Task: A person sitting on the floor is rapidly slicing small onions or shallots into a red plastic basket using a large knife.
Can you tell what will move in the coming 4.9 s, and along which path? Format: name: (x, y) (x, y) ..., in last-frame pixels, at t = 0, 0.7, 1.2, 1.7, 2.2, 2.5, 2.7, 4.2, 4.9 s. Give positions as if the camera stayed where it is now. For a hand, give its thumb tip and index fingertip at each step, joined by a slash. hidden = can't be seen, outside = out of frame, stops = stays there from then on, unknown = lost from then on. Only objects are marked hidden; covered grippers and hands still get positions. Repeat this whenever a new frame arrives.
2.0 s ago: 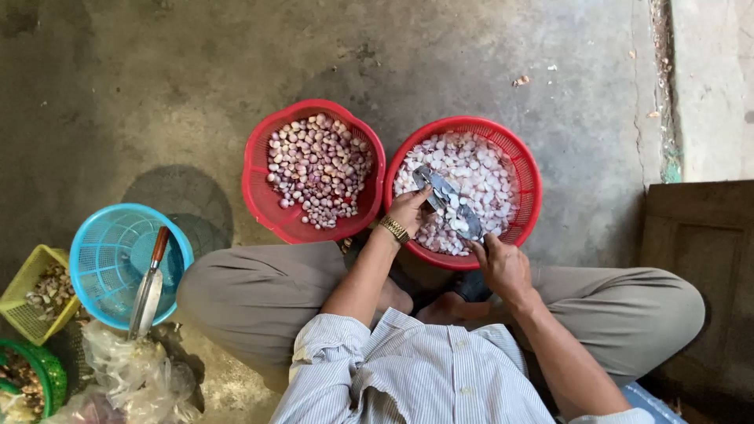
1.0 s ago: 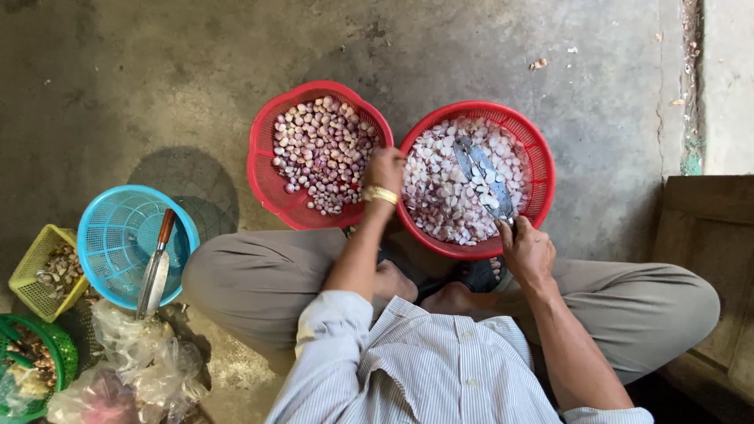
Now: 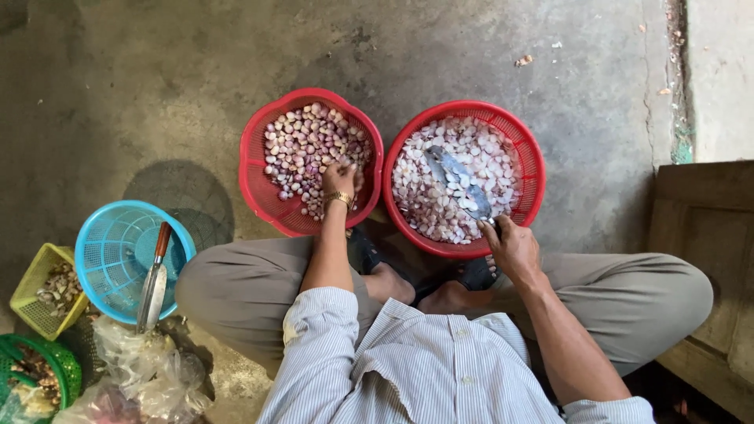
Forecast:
left hand: (365, 166)/(357, 167) (417, 169)/(420, 168) (429, 166)/(429, 180) (443, 176)/(439, 185) (442, 172)/(437, 189) (357, 156)/(360, 151) (337, 161)/(331, 145) (440, 190)/(442, 184) (445, 177)/(443, 189)
right hand: (483, 225)/(493, 223) (483, 227)/(494, 225) (477, 230)/(490, 233) (485, 223)/(499, 229) (482, 225)/(497, 229) (491, 225)/(505, 214) (494, 223)/(509, 212) (476, 220)/(488, 230) (483, 217)/(496, 227)

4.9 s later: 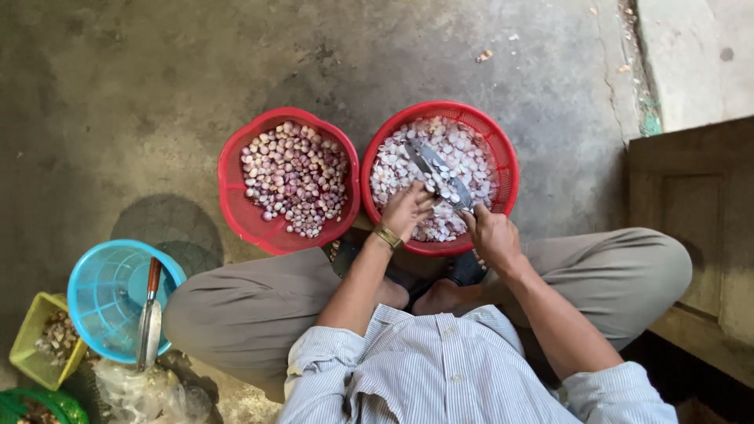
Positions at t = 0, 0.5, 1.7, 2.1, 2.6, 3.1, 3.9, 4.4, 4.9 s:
large slicing knife with slotted blade: (442, 177) (438, 180) (442, 186) (442, 184) (433, 181) (433, 183) (428, 195) (431, 192) (443, 181)
left hand: (420, 179)/(419, 191) (419, 179)/(420, 190) (334, 170)/(330, 160) (320, 190)/(320, 198) (377, 170)/(382, 173) (407, 184)/(414, 189) (406, 168)/(403, 180) (408, 171)/(408, 179) (426, 199)/(424, 196)
right hand: (464, 214)/(478, 221) (461, 218)/(475, 226) (462, 222)/(476, 230) (462, 222)/(474, 230) (459, 221)/(469, 224) (455, 220)/(471, 227) (454, 229)/(469, 235) (455, 227)/(471, 234) (463, 217)/(478, 227)

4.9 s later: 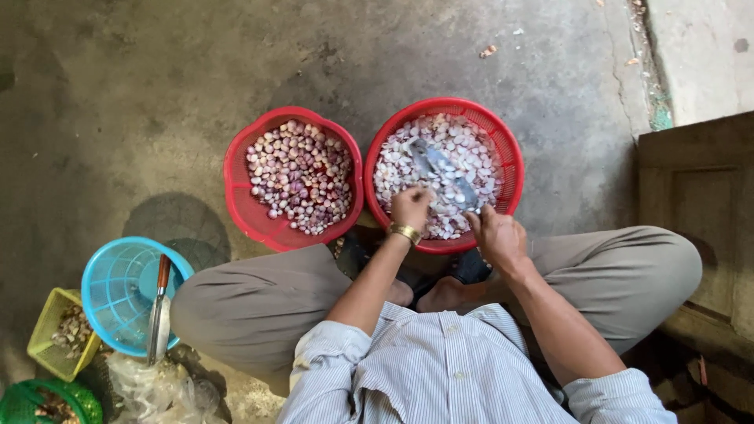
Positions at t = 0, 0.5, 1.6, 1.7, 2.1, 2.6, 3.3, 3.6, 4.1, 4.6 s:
large slicing knife with slotted blade: (448, 177) (452, 178) (432, 186) (437, 183) (436, 184) (444, 173) (442, 178) (442, 178) (435, 191) (439, 187)
left hand: (431, 196)/(429, 193) (289, 195)/(289, 209) (398, 176)/(401, 167) (406, 180)/(411, 172) (417, 186)/(417, 186) (418, 182)/(421, 179) (418, 178)/(426, 184) (420, 176)/(425, 184) (412, 166)/(409, 181) (415, 180)/(414, 187)
right hand: (468, 214)/(484, 223) (469, 212)/(483, 220) (460, 222)/(475, 226) (463, 219)/(477, 224) (462, 222)/(475, 229) (464, 216)/(475, 224) (464, 215)/(478, 223) (463, 214)/(479, 222) (459, 227)/(475, 232) (462, 222)/(478, 229)

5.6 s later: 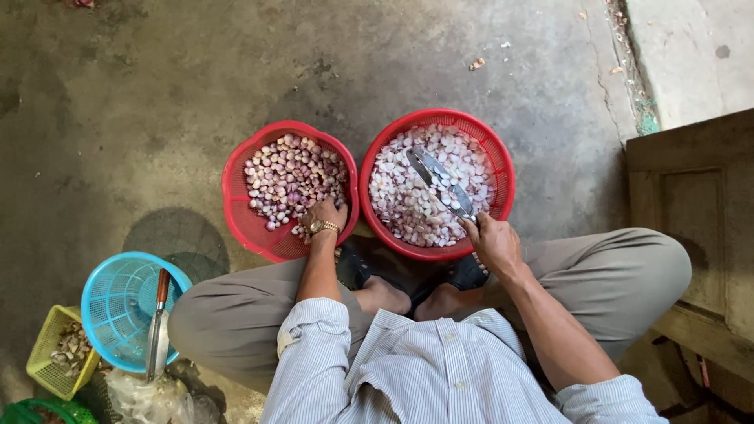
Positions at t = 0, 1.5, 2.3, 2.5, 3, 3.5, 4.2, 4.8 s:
left hand: (343, 205)/(335, 207) (409, 195)/(413, 190) (397, 178)/(411, 182) (414, 189)/(420, 196) (412, 187)/(416, 196) (408, 182)/(409, 198) (409, 182)/(411, 196) (312, 203)/(305, 207)

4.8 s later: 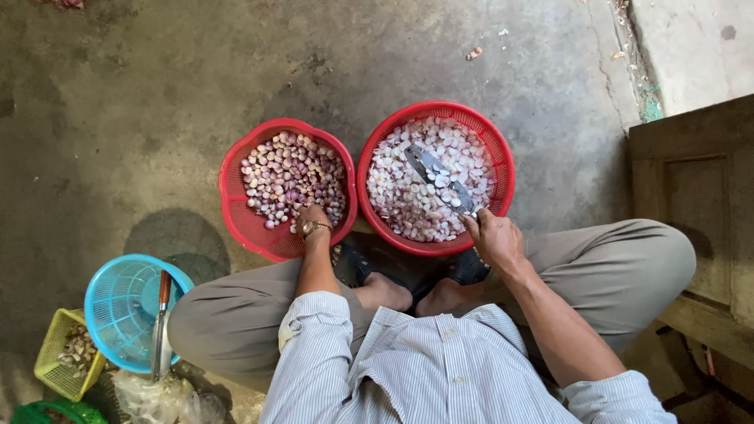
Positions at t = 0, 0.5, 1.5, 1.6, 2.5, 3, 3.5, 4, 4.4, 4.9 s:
large slicing knife with slotted blade: (442, 181) (441, 182) (429, 191) (430, 191) (431, 189) (444, 175) (433, 190) (448, 178) (446, 179) (436, 182)
left hand: (311, 201)/(304, 204) (312, 193)/(313, 195) (397, 173)/(403, 177) (402, 175)/(407, 182) (410, 184)/(409, 190) (429, 188)/(428, 191) (409, 181)/(406, 189) (403, 195)/(403, 186) (324, 217)/(320, 219) (338, 178)/(336, 180)

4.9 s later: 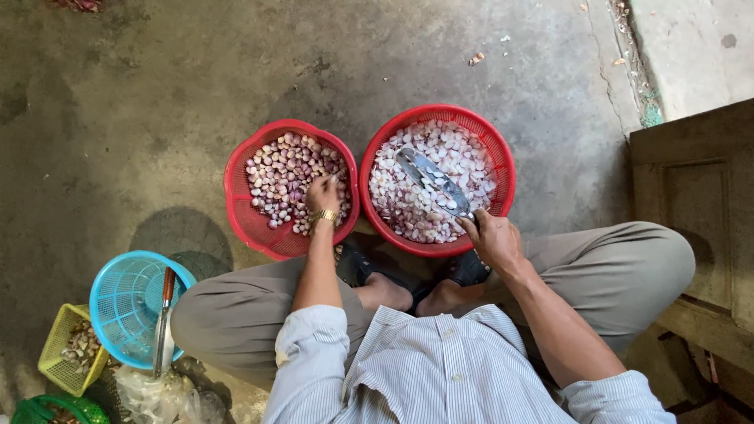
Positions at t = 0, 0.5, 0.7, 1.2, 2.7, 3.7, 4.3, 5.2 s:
large slicing knife with slotted blade: (437, 185) (428, 195) (436, 185) (433, 192) (435, 188) (434, 189) (440, 191) (486, 162)
left hand: (340, 181)/(338, 182) (401, 188)/(402, 181) (417, 197)/(421, 192) (407, 182)/(410, 186) (340, 176)/(348, 170) (405, 177)/(404, 183) (382, 178)/(380, 177) (423, 147)/(420, 147)
right hand: (462, 221)/(473, 224) (456, 230)/(472, 232) (461, 221)/(476, 227) (459, 228)/(476, 232) (460, 223)/(472, 224) (458, 226)/(475, 231) (467, 223)/(482, 227) (502, 207)/(512, 213)

